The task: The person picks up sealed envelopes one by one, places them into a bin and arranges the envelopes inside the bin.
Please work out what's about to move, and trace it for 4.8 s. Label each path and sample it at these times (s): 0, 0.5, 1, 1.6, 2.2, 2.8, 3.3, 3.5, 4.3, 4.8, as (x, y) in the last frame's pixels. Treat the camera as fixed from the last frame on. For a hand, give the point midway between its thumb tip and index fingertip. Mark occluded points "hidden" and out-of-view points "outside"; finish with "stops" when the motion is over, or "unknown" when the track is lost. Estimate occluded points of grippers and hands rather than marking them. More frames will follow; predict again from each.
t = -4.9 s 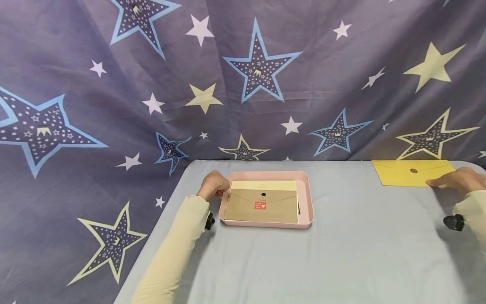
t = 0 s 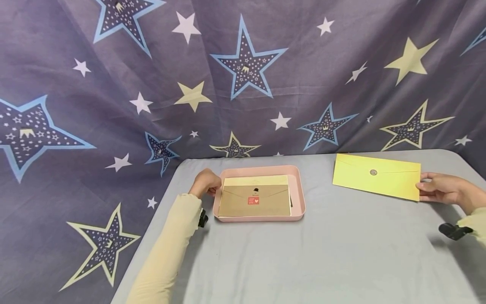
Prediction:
yellow envelope with round seal: hidden hidden (344, 164) (318, 169) (298, 177) (287, 182) (284, 185) (279, 186) (262, 188) (260, 189)

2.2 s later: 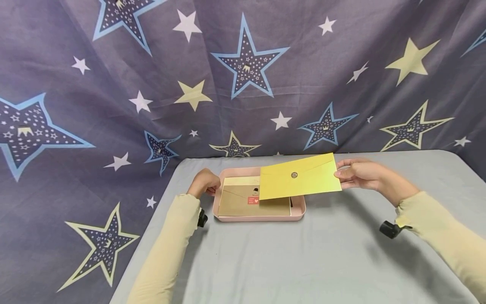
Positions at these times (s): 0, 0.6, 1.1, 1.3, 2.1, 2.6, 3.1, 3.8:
yellow envelope with round seal: (298, 177) (288, 182) (284, 185) (280, 186) (262, 187) (260, 189) (259, 190) (256, 194)
right hand: (324, 172) (309, 176) (306, 178) (302, 179) (285, 182) (284, 183) stops

